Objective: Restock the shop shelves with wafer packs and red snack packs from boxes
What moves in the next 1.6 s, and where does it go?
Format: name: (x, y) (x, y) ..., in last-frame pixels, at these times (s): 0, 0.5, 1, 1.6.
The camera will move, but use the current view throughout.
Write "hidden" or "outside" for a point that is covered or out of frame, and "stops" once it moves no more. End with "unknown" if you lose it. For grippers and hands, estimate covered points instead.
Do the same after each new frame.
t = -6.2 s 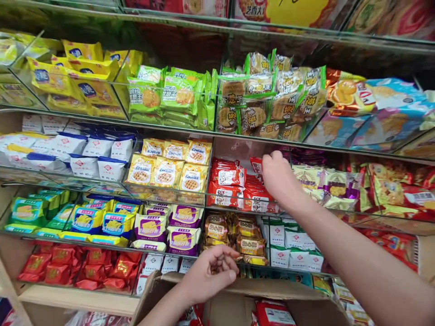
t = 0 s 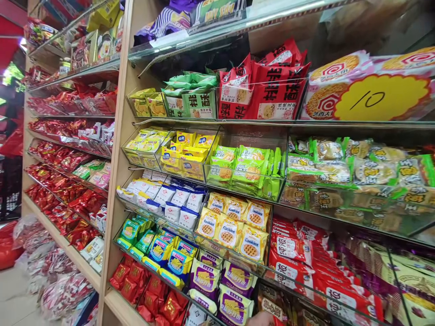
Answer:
red and white snack pack: hidden hidden (336, 312) (339, 301)

